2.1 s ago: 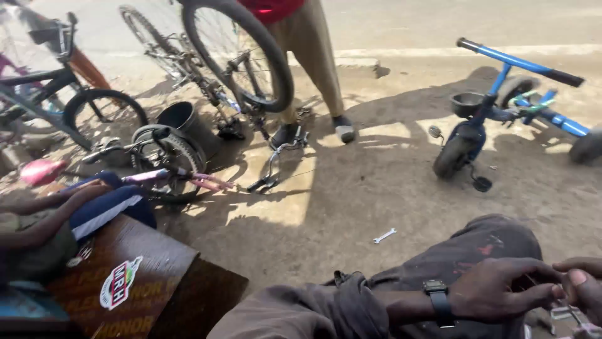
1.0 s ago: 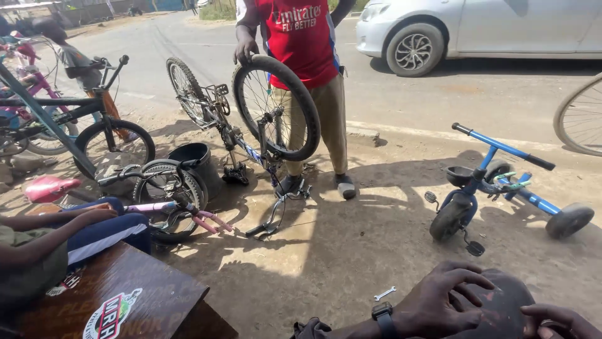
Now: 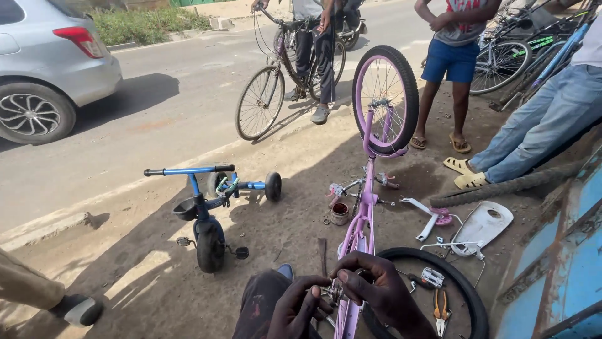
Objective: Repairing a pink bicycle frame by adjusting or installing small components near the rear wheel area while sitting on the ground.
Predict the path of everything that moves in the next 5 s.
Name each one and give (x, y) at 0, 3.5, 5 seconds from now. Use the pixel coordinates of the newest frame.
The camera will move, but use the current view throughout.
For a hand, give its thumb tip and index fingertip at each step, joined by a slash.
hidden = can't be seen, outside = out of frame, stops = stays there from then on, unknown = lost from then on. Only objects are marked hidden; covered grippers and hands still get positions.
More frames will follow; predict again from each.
pink spoked wheel rim without tire: (346, 315) (364, 271) (359, 282)
small round metal spoke wrench: (363, 277) (416, 262) (408, 266)
left hand: (315, 289)/(327, 283) (373, 293)/(360, 274) (355, 268)/(352, 262)
right hand: (343, 276)/(335, 279) (410, 263)/(403, 252) (396, 259)/(390, 260)

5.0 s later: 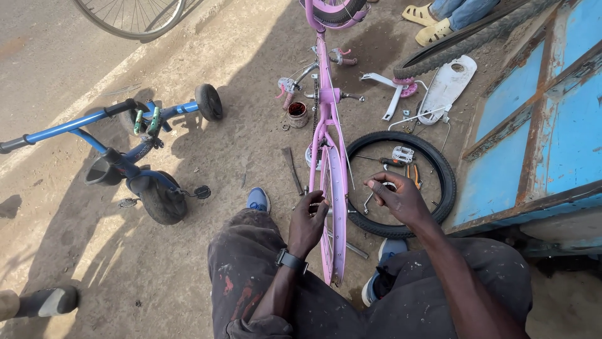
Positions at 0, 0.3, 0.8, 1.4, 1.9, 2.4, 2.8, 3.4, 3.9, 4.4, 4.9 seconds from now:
small round metal spoke wrench: (388, 186) (388, 187) (388, 187) (382, 192) (382, 192) (379, 192) (379, 194) (381, 193) (381, 193) (377, 195) (361, 197)
left hand: (326, 202)/(322, 192) (327, 201)/(323, 193) (325, 204)/(323, 198) (335, 232)/(330, 239) (326, 204)/(326, 204) (328, 206)/(328, 206) (331, 209)/(332, 208) (340, 214)/(339, 218) (336, 206)/(329, 201) (337, 209)/(331, 196) (336, 205)/(329, 194)
right hand: (374, 181)/(366, 183) (374, 181)/(368, 184) (374, 182)/(366, 185) (367, 188)/(360, 190) (369, 186)/(360, 189) (366, 188)/(359, 191) (365, 189)/(358, 191) (366, 188)/(360, 192) (366, 190)/(360, 195) (364, 191)/(359, 195) (346, 191)/(343, 197)

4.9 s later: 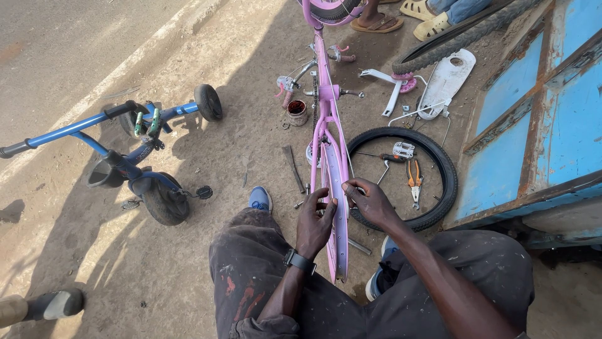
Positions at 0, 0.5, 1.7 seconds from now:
left hand: (335, 199)/(328, 188) (333, 189)/(328, 181) (337, 222)/(337, 217)
right hand: (345, 185)/(342, 192) (343, 199)/(340, 207) (350, 203)/(350, 208)

